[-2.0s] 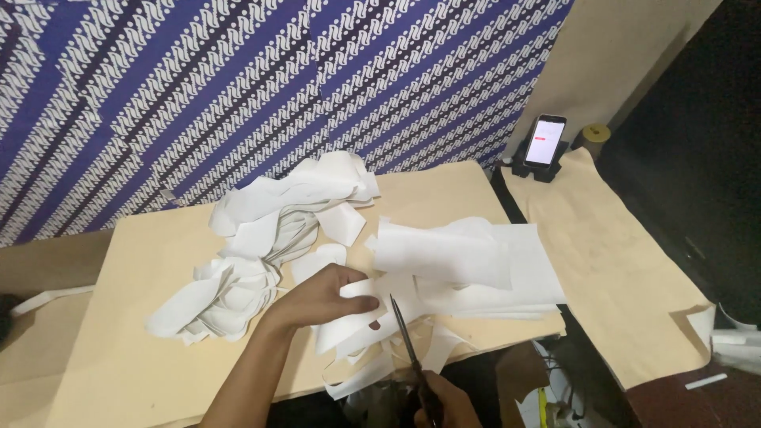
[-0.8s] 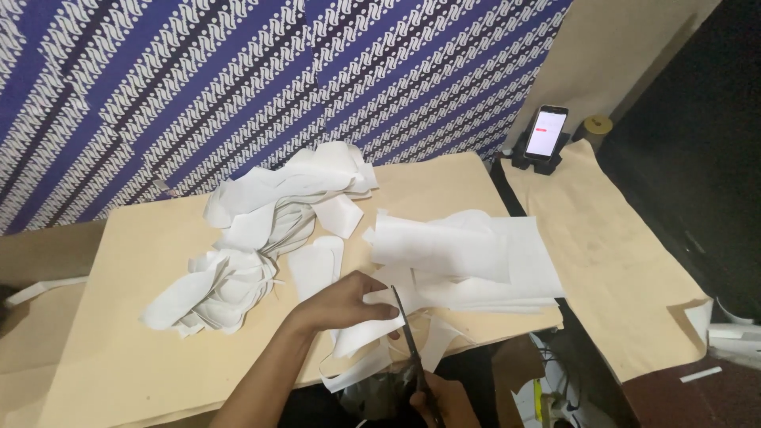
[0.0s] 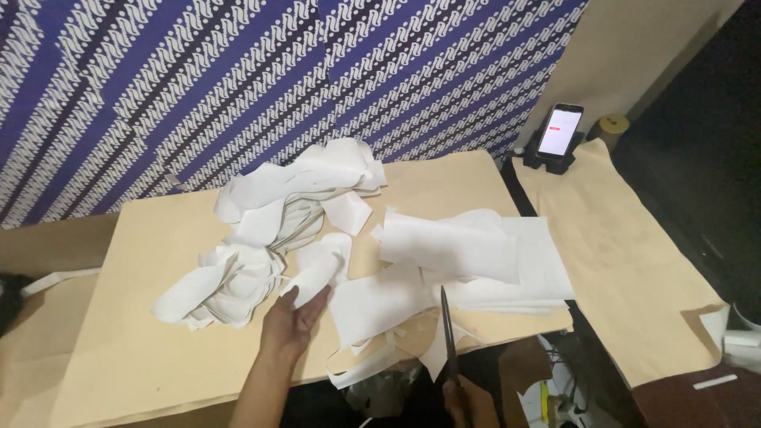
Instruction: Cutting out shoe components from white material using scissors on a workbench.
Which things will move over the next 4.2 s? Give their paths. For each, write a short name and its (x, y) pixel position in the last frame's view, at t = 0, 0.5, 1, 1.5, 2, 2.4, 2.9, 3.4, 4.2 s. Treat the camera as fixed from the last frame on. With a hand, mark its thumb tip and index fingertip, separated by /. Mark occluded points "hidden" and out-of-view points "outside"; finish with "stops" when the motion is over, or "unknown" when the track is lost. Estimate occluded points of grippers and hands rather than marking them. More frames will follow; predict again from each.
black scissors: (452, 357) (465, 357) (470, 355) (469, 360) (466, 341) (456, 328) (458, 330) (498, 320) (442, 348)
small white shoe cutout: (314, 277) (331, 267) stops
white material sheet: (380, 304) (390, 296) (393, 308) (362, 258) (387, 299) (389, 308) (381, 293) (408, 320) (377, 250)
left hand: (296, 288)/(300, 284) (368, 311)/(357, 293) (377, 316)/(358, 301) (396, 272)/(384, 247) (422, 311)/(412, 320) (429, 314)/(415, 358) (409, 316)/(392, 330) (405, 360)/(403, 320) (411, 294)/(400, 274)
right hand: (447, 377)/(446, 397) (448, 382)/(458, 394) (464, 389)/(461, 386) (467, 383)/(449, 377) (463, 370)/(457, 335) (451, 349)/(451, 331) (454, 352)/(439, 355) (441, 332)/(456, 338) (431, 373)/(422, 361)

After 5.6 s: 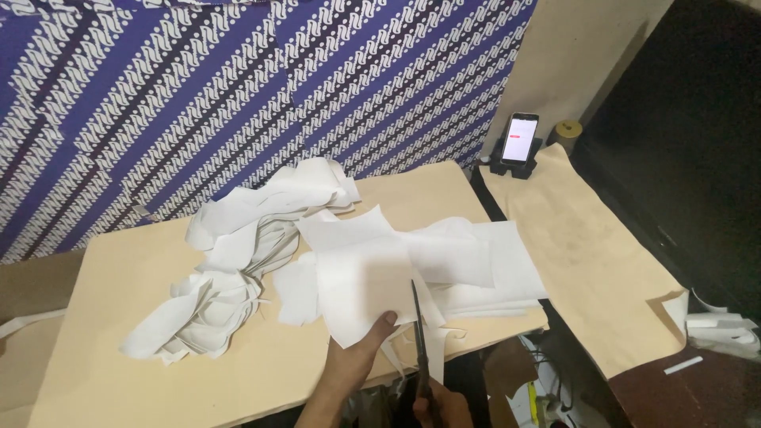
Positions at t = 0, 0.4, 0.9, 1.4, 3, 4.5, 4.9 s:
black scissors: (422, 357) (413, 369) (432, 358) (415, 374) (435, 358) (428, 377) (429, 379)
white material sheet: (363, 273) (347, 269) (378, 284) (345, 268) (384, 284) (406, 284) (414, 288)
left hand: (393, 313)/(380, 286) (379, 302)/(362, 279) (402, 324)/(383, 302) (378, 295)/(356, 279) (409, 325)/(392, 309) (420, 329)/(417, 281) (425, 330)/(421, 282)
right hand: (414, 392)/(417, 402) (418, 408)/(409, 387) (432, 387)/(420, 380) (414, 389)/(409, 403) (435, 394)/(421, 399) (423, 386)/(417, 413) (425, 387)/(421, 420)

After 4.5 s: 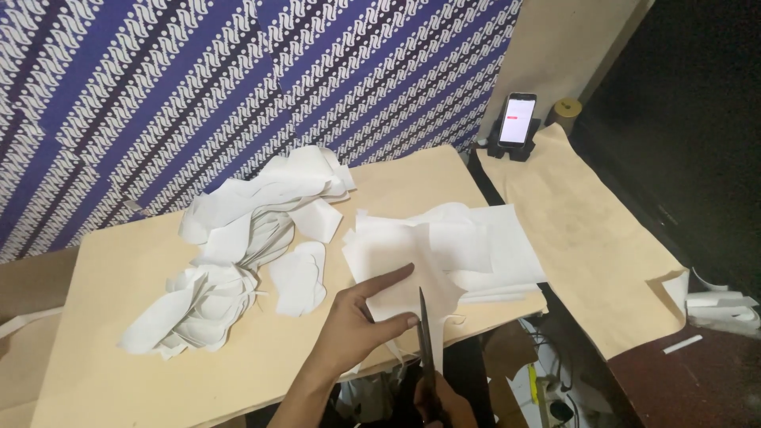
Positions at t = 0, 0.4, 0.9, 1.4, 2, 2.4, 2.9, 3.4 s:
white material sheet: (401, 273) (408, 277) (419, 279) (430, 285) (435, 284) (434, 300) (424, 306) (414, 312)
left hand: (415, 318)/(412, 270) (420, 319)/(416, 271) (428, 321)/(425, 273) (430, 323)/(428, 273) (433, 321)/(431, 271) (436, 312)/(431, 266) (428, 319)/(423, 275) (424, 320)/(418, 271)
right hand: (424, 372)/(418, 397) (425, 372)/(422, 405) (433, 381)/(435, 414) (422, 388)/(422, 398) (429, 400)/(426, 399) (434, 390)/(434, 368) (426, 385)/(423, 386) (423, 372)/(425, 405)

